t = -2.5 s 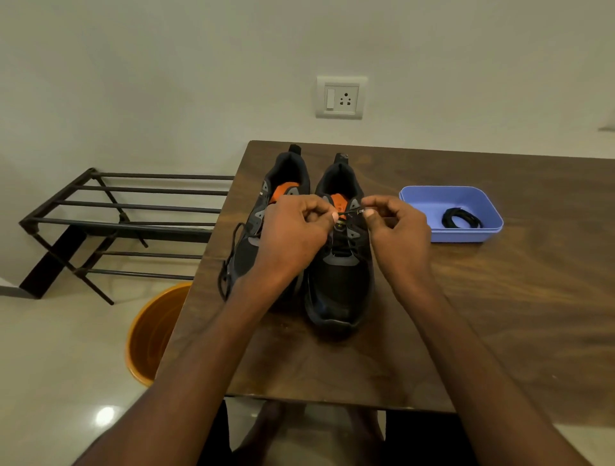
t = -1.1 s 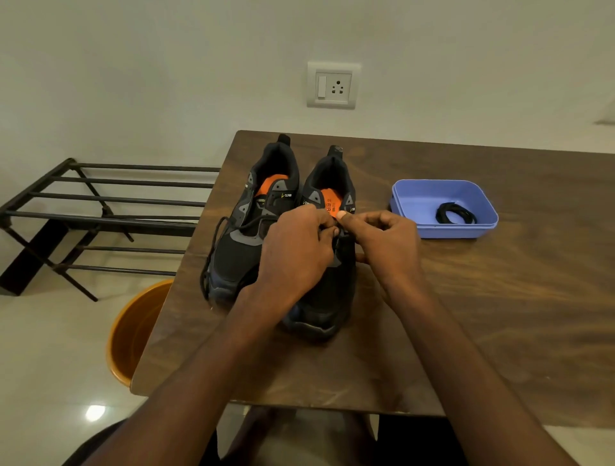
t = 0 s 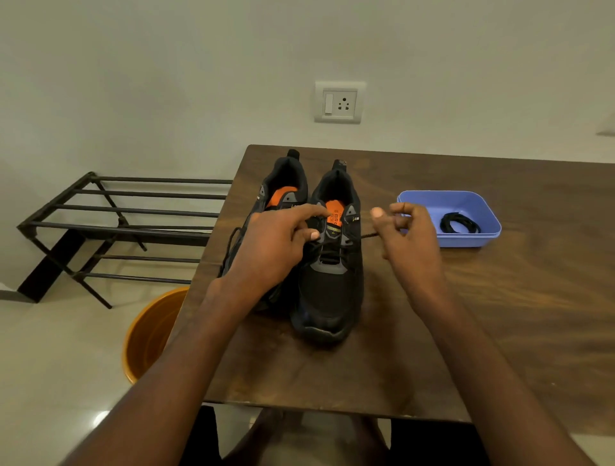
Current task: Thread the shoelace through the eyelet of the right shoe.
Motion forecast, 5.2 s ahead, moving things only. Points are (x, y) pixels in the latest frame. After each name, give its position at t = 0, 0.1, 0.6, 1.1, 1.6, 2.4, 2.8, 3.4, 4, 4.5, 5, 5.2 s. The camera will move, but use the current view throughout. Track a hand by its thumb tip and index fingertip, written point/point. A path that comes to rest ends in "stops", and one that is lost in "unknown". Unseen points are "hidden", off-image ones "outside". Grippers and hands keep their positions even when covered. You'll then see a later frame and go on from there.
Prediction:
black shoelace: (367, 235) (348, 241) (389, 233) (394, 218) (346, 242) (344, 234) (360, 231) (345, 230) (334, 230) (330, 226) stops
left hand: (313, 227)/(328, 204) (314, 229)/(329, 205) (309, 231)/(328, 204) (308, 231)/(328, 204) (318, 233)/(322, 209) (317, 211)/(314, 203) (322, 179)/(355, 200) (321, 209)/(319, 213) (322, 218)/(326, 212) (330, 225)/(320, 222) (324, 220)/(317, 226) (322, 220)/(317, 224)
right hand: (378, 209)/(387, 208) (353, 227)/(365, 218) (431, 203)/(447, 190) (441, 199)/(434, 201) (349, 238)/(352, 246) (357, 225)/(349, 220) (374, 194)/(373, 177) (353, 217)/(351, 204) (342, 223)/(339, 215) (335, 211)/(332, 205) (332, 230)/(334, 230) (332, 229)/(335, 234)

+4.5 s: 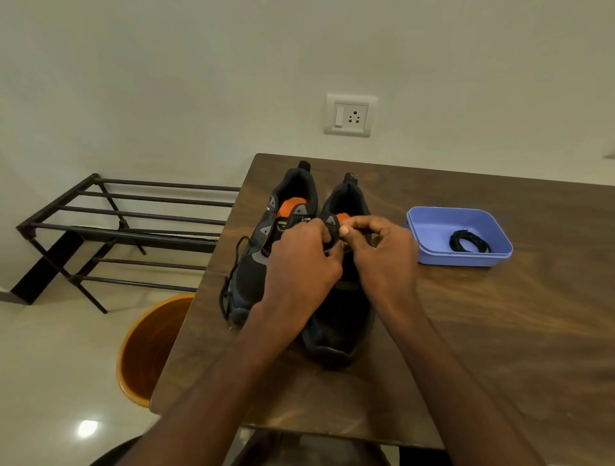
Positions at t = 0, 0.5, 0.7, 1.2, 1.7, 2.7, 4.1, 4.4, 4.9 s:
black shoelace: (343, 242) (340, 244) (339, 243) (334, 245) (323, 247) (325, 249) (368, 218) (385, 264) (388, 243)
left hand: (343, 240)/(332, 237) (337, 236)/(330, 241) (335, 235)/(329, 239) (326, 238)/(329, 235) (317, 223)/(318, 211) (322, 243)/(324, 241) (305, 220)/(322, 207) (353, 224)/(359, 232) (362, 230)/(367, 241)
right hand: (349, 227)/(346, 220) (343, 245)/(346, 245) (343, 245)/(347, 249) (340, 243)/(340, 238) (328, 253)/(342, 219) (329, 254)/(343, 218) (415, 201)/(405, 194) (393, 206)/(384, 204) (404, 204)/(395, 202)

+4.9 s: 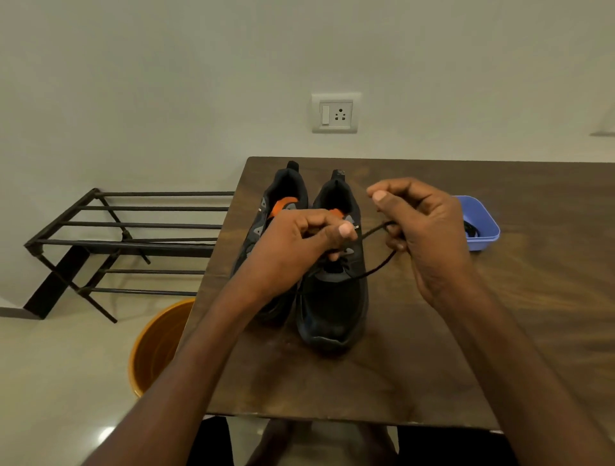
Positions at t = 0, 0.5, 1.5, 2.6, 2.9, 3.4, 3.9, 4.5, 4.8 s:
black shoelace: (370, 233) (337, 236) (335, 234) (335, 244) (340, 245) (342, 245) (342, 248) stops
left hand: (344, 223)/(351, 233) (290, 225)/(292, 226) (314, 229)/(323, 228) (325, 228)/(330, 216) (337, 228)/(336, 223) (335, 235)/(332, 231) (337, 237)/(341, 238) (327, 234)/(343, 225) (326, 237)/(332, 223)
right hand: (382, 196)/(374, 194) (382, 211)/(384, 236) (369, 218)/(365, 214) (360, 240)/(344, 211) (362, 238)/(350, 215) (363, 239)/(355, 216) (357, 239)/(352, 216) stops

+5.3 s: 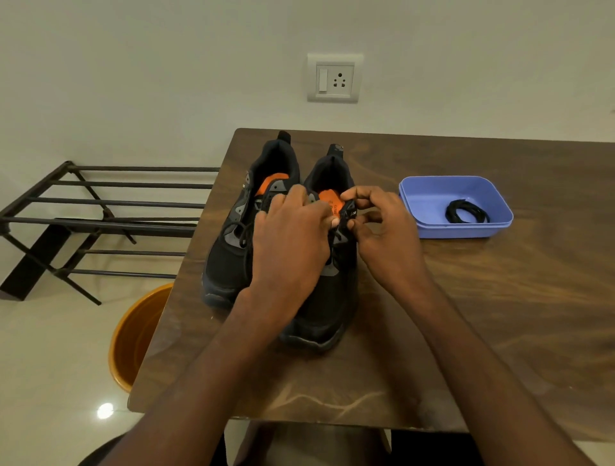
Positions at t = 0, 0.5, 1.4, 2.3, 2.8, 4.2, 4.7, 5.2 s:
black sneaker with orange tongue: (331, 264) (317, 260) (318, 261) (318, 261) (317, 260) (327, 261) stops
black shoelace: (339, 231) (329, 231) (366, 227) (363, 211) (348, 222) (337, 229) (357, 212) (322, 218)
left hand: (329, 214)/(330, 211) (290, 202)/(307, 191) (298, 218)/(307, 209) (297, 219)/(306, 208) (296, 219)/(306, 208) (306, 207)/(305, 202) (323, 198)/(339, 185) (309, 195)/(309, 189)
right hand: (354, 225)/(346, 195) (342, 226)/(342, 225) (392, 195)/(396, 184) (385, 196)/(380, 199) (363, 212)/(361, 217) (349, 213)/(345, 211) (411, 166)/(416, 150) (324, 217)/(321, 206)

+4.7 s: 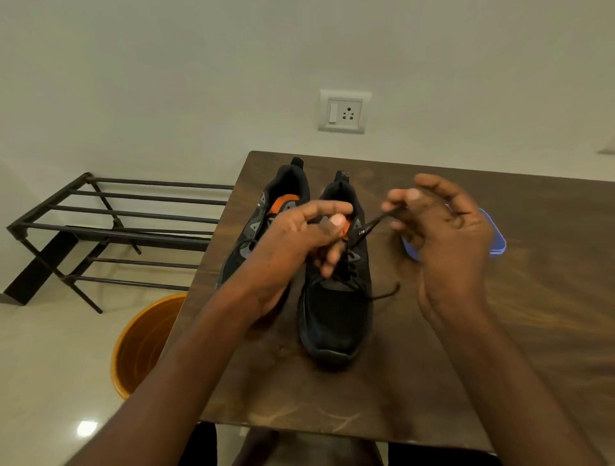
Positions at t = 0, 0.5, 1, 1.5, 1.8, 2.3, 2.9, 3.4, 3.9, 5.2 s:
black shoelace: (365, 233) (333, 237) (338, 238) (338, 228) (343, 229) (334, 233) (332, 240) (331, 242) (302, 251) (319, 245)
left hand: (336, 219)/(350, 208) (323, 215)/(322, 210) (330, 221)/(325, 215) (316, 219)/(328, 210) (319, 239)/(338, 212) (314, 237)/(326, 217) (313, 239)/(325, 212) (321, 241)/(323, 235) (279, 190)/(279, 185) (315, 234)/(314, 235)
right hand: (414, 195)/(418, 181) (334, 235)/(332, 225) (347, 229)/(343, 215) (353, 225)/(349, 215) (362, 226)/(351, 208) (338, 233)/(337, 224) (334, 241)/(333, 232) (334, 244)/(330, 230) (320, 256)/(335, 220) (320, 255)/(334, 223)

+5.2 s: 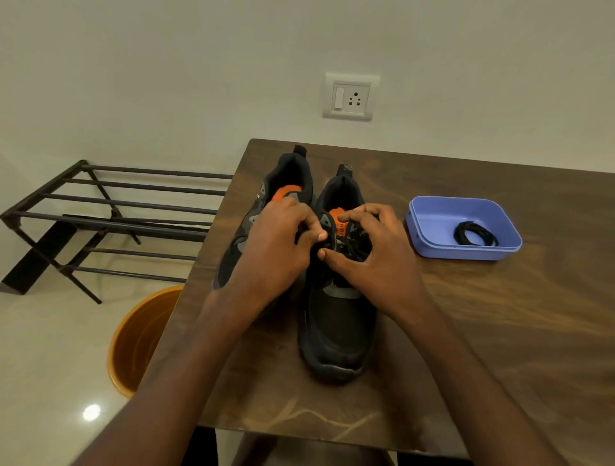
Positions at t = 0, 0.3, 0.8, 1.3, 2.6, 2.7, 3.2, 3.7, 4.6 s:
black shoelace: (322, 240) (301, 222) (321, 237) (314, 242) (354, 237) (358, 231) (345, 215) (355, 244) (355, 247)
left hand: (318, 229)/(317, 230) (262, 177)/(276, 180) (316, 233)/(324, 222) (302, 227)/(311, 219) (334, 237)/(345, 233) (332, 238)/(335, 234) (327, 222)/(335, 216) (352, 230)/(358, 224) (348, 235)/(357, 234)
right hand: (323, 252)/(338, 217) (323, 252)/(342, 220) (322, 250)/(341, 216) (317, 246)/(328, 253) (375, 214)/(376, 216) (390, 214)/(388, 210) (375, 232)/(362, 207) (377, 230)/(367, 219) (377, 234)/(364, 223)

